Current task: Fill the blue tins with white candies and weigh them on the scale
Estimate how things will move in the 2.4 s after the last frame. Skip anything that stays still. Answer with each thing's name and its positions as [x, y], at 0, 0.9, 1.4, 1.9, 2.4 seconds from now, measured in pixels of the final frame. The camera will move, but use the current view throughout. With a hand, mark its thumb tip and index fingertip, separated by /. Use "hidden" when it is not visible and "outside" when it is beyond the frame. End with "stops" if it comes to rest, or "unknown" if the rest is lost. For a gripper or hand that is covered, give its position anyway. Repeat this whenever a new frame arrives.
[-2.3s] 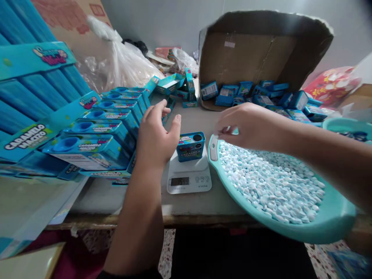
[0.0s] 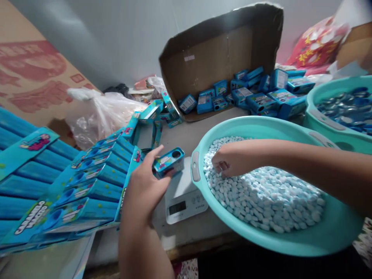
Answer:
blue candy tin: [169, 163] [177, 155] [169, 172] [167, 171] [167, 171]
left hand: [171, 168]/[164, 147] [179, 166]/[163, 141] [178, 170]/[170, 149] [131, 154]/[151, 149] [130, 154]/[147, 149]
right hand: [226, 174]/[223, 175] [218, 170]/[217, 171] unknown

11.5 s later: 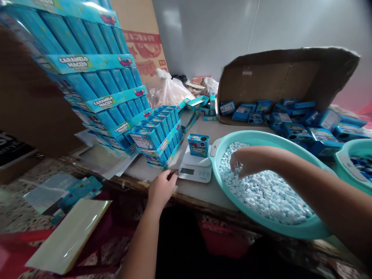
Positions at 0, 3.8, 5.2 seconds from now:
left hand: [177, 172]/[178, 173] [102, 100]/[112, 60] [118, 94]/[114, 90]
right hand: [241, 178]/[233, 172] [232, 145]/[223, 141] [225, 135]/[226, 132]

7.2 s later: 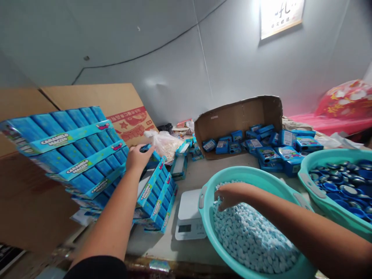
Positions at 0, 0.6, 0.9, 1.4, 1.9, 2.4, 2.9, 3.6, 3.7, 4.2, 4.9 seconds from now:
blue candy tin: [148, 151] [149, 157] [149, 160] [149, 160] [149, 160] [149, 160] hidden hidden hidden hidden hidden
blue candy tin: hidden hidden hidden hidden hidden hidden [252, 147] [220, 187] [215, 182] [222, 178] [230, 181]
left hand: [155, 146]/[147, 145] [162, 157]/[136, 144] unknown
right hand: [220, 215]/[215, 202] [221, 212]/[215, 201] [222, 215]/[215, 202] [224, 222]/[217, 208] [228, 214]/[226, 208] [238, 150]/[236, 144] [259, 160]/[258, 150] [231, 197]/[235, 179] [230, 221]/[234, 189] [240, 219]/[234, 191] [223, 227]/[220, 201]

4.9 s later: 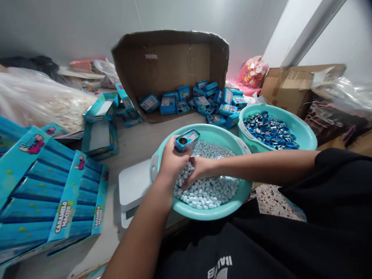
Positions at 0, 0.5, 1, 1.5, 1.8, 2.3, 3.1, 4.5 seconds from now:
blue candy tin: [187, 143] [181, 142] [190, 151] [193, 152] [192, 154] [192, 154] [193, 156] [193, 151]
handful of white candies: [187, 170] [195, 158] [203, 133] [198, 125] [196, 131] [196, 136] [191, 142] hidden
left hand: [191, 150]/[186, 139] [188, 150]/[179, 140] [195, 159]/[192, 150] [196, 159]/[195, 150] stops
right hand: [185, 190]/[176, 165] [195, 173]/[193, 166] [199, 151]/[198, 141] [183, 129]/[191, 122] [180, 133]/[190, 128] [184, 127]/[195, 130] [196, 109]/[190, 131] [202, 102]/[187, 127]

